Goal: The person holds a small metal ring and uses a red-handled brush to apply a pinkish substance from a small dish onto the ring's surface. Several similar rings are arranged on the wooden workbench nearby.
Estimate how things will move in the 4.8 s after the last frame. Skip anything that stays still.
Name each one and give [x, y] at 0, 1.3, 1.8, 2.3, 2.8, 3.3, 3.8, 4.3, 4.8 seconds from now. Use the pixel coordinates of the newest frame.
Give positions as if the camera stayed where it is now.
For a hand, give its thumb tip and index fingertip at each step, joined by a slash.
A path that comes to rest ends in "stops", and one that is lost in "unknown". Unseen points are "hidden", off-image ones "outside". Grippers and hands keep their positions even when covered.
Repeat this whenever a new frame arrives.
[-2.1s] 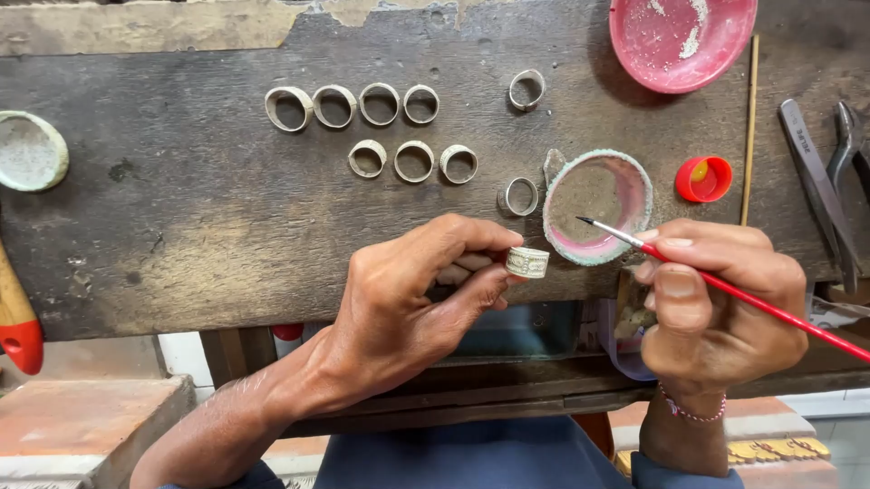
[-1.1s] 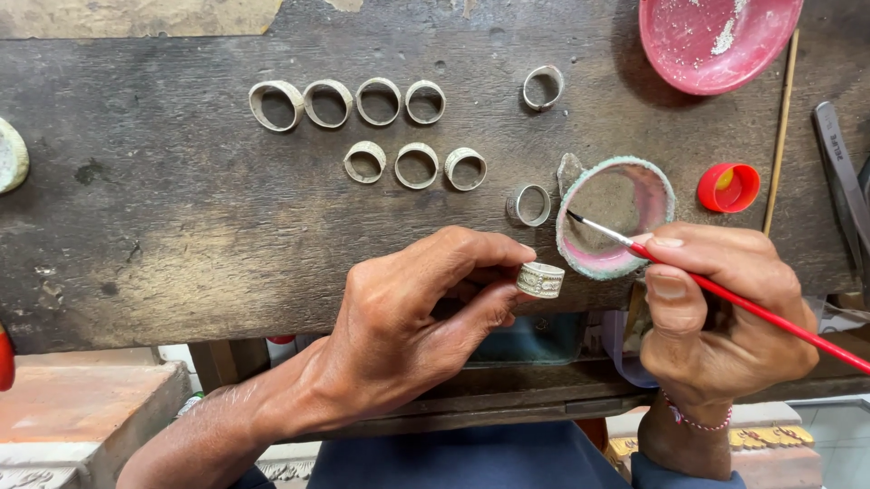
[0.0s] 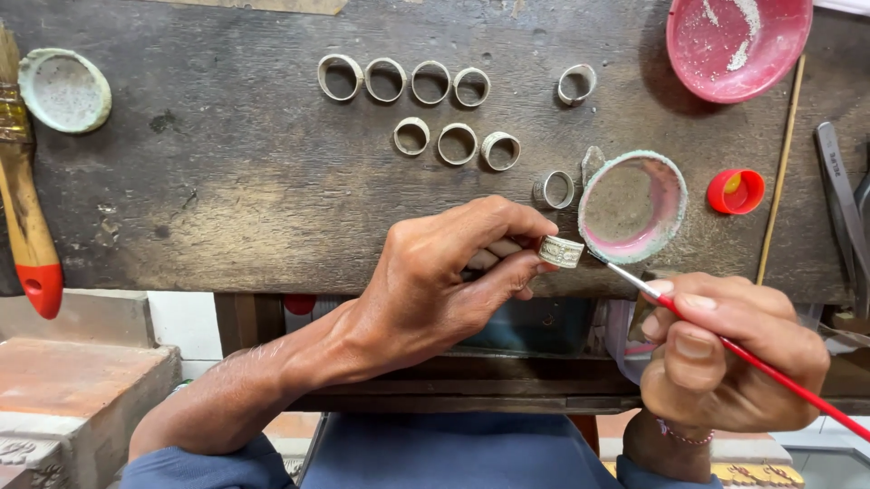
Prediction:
thin red-handled brush: [733, 348] [729, 357] [726, 359] [718, 362] [725, 362] [724, 363] [750, 305] [737, 285] [729, 286]
right hand: [699, 318]/[706, 312] [684, 316]/[690, 312] [681, 317]/[685, 310] [675, 322]/[674, 313] [686, 326]/[690, 320] [680, 322]/[681, 316] [701, 267]/[710, 260] [681, 244]/[689, 235] [674, 243]/[681, 237]

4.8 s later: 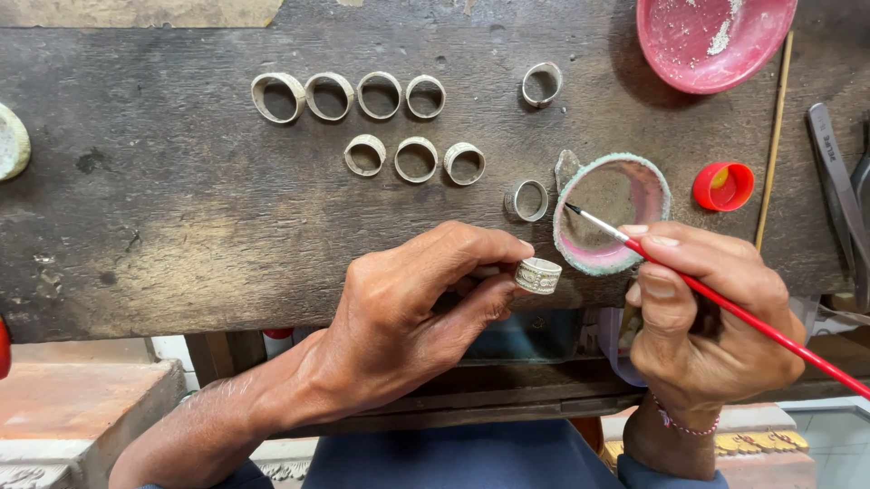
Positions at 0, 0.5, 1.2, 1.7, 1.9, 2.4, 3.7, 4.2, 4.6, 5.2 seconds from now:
thin red-handled brush: [719, 302] [729, 298] [717, 368] [718, 368] [716, 370] [720, 366] [722, 375] [740, 322] [731, 318] [746, 322]
left hand: [506, 279]/[521, 260] [509, 282]/[517, 259] [513, 281]/[517, 262] [518, 285]/[517, 264] [515, 283]/[519, 263] [513, 283]/[517, 264] [516, 287]/[520, 261] [522, 286]/[524, 257] stops
right hand: [658, 256]/[665, 247] [686, 273]/[685, 261] [677, 335]/[684, 327] [669, 332]/[677, 325] [669, 332]/[671, 323] [672, 326]/[678, 321] [668, 334]/[675, 325] [671, 272]/[679, 255] [658, 261]/[664, 254] [703, 299]/[706, 286]

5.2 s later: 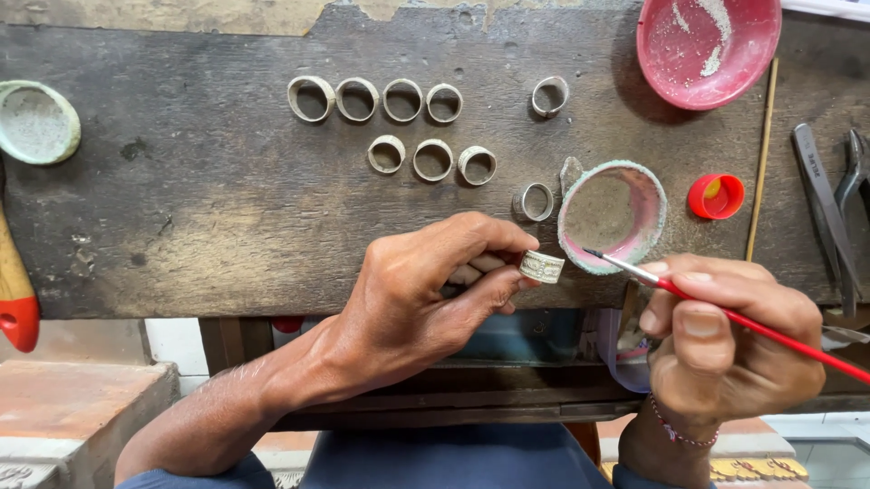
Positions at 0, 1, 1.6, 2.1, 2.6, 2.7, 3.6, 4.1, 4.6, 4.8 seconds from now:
thin red-handled brush: [734, 316] [716, 356] [715, 354] [716, 354] [725, 313] [723, 308] [730, 321] [717, 351] stops
right hand: [694, 295]/[698, 284] [665, 325]/[667, 311] [671, 321]/[675, 310] [664, 320]/[662, 311] [663, 264]/[667, 254] [661, 258]/[664, 253] [686, 297]/[690, 283] [670, 318]/[667, 309] [666, 317]/[665, 304] [664, 317]/[659, 305]

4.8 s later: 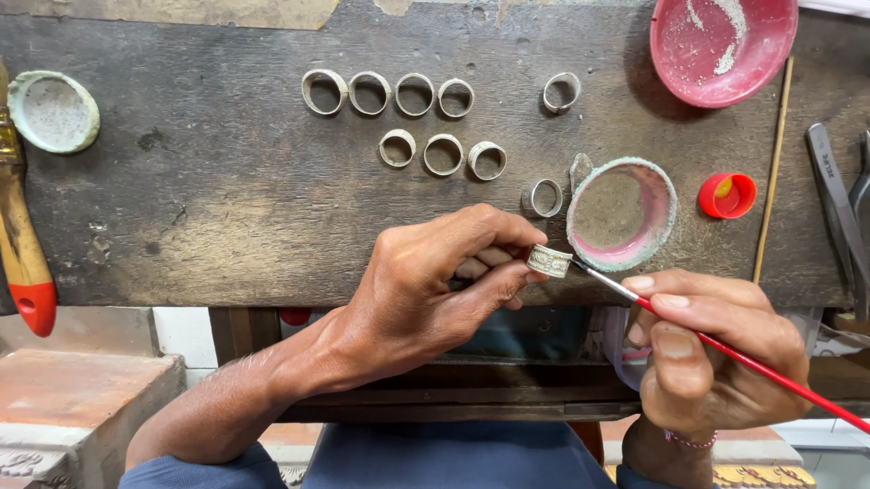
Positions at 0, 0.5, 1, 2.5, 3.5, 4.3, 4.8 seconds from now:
thin red-handled brush: [725, 349] [733, 320] [723, 318] [726, 357] stops
right hand: [673, 314]/[668, 303] [671, 272]/[672, 260] [666, 272]/[659, 264] [672, 321]/[670, 311] stops

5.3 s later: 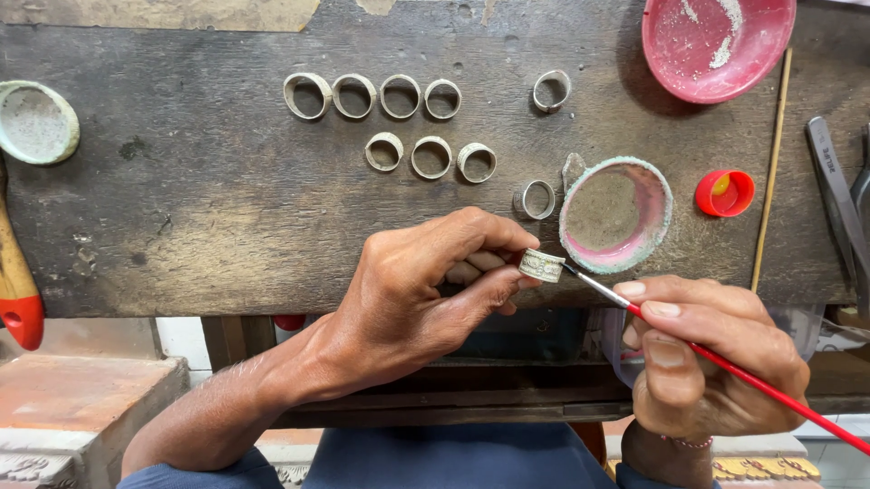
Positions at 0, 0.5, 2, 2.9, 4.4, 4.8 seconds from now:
thin red-handled brush: [720, 361] [719, 361] [722, 307] [727, 359] [730, 351] [713, 361]
right hand: [666, 328]/[662, 316] [666, 332]/[664, 317] [659, 260]/[666, 251] [683, 326]/[683, 316] [695, 320]/[705, 315] [688, 302]/[694, 307]

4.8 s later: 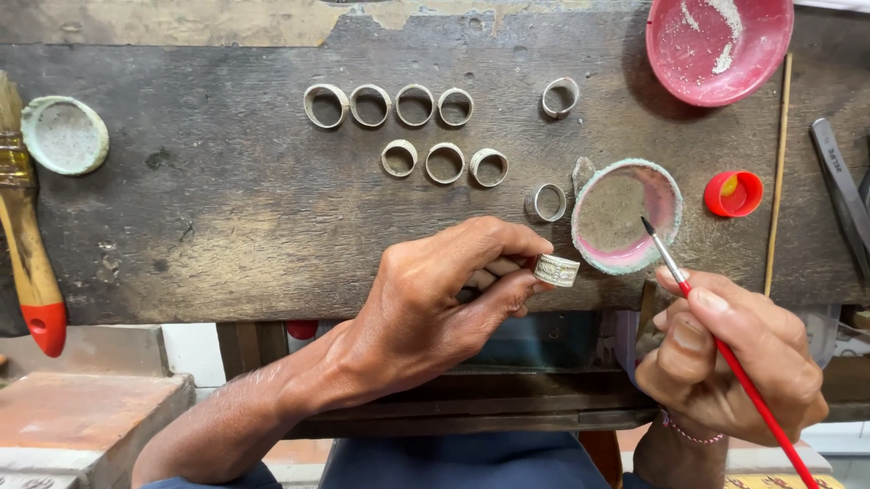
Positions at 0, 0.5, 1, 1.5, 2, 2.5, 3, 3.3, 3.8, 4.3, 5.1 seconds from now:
thin red-handled brush: [730, 359] [731, 365] [738, 352] [769, 305] [739, 266] [731, 262] [746, 264] [760, 294] [728, 354] [724, 350] [726, 347]
left hand: [544, 281]/[542, 255] [550, 283]/[545, 257] [544, 279]/[543, 254] [533, 272]/[540, 249] [534, 272]/[540, 251] [536, 273]/[540, 245] [533, 272]/[539, 248] stops
right hand: [701, 301]/[708, 305] [696, 301]/[705, 305] [712, 285]/[716, 296] [731, 274]/[731, 265] [697, 237]/[696, 235] [687, 239]/[682, 234] [711, 246]/[708, 250] [739, 281]/[732, 275] [698, 330]/[701, 320] [683, 327]/[690, 314] [687, 325]/[692, 310]

